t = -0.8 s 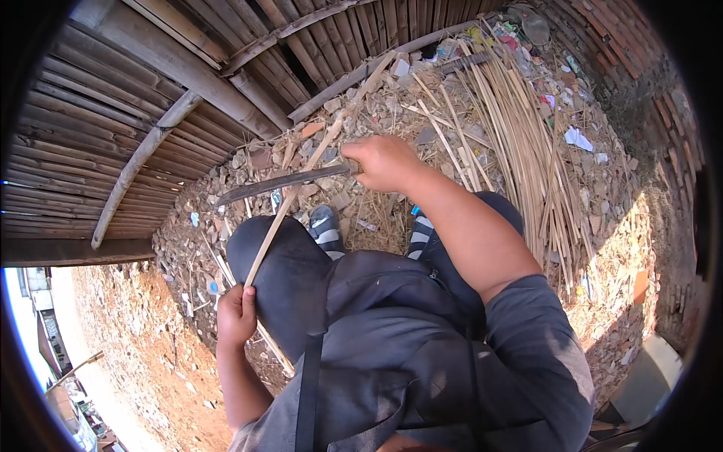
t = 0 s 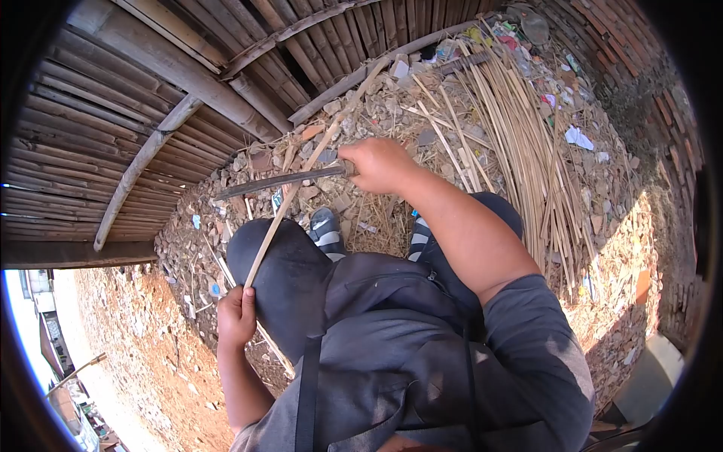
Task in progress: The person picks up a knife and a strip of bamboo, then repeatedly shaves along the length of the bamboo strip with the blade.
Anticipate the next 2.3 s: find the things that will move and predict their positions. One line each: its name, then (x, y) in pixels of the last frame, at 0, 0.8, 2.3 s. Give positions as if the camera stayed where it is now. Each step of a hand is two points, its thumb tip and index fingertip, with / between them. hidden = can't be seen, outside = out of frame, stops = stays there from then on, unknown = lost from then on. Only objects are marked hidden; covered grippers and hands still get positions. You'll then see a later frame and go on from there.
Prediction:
long dark-bladed knife: (294, 177) (297, 164) (305, 140)
right hand: (359, 175)/(349, 160) (360, 173)/(354, 155) (358, 165)/(362, 151)

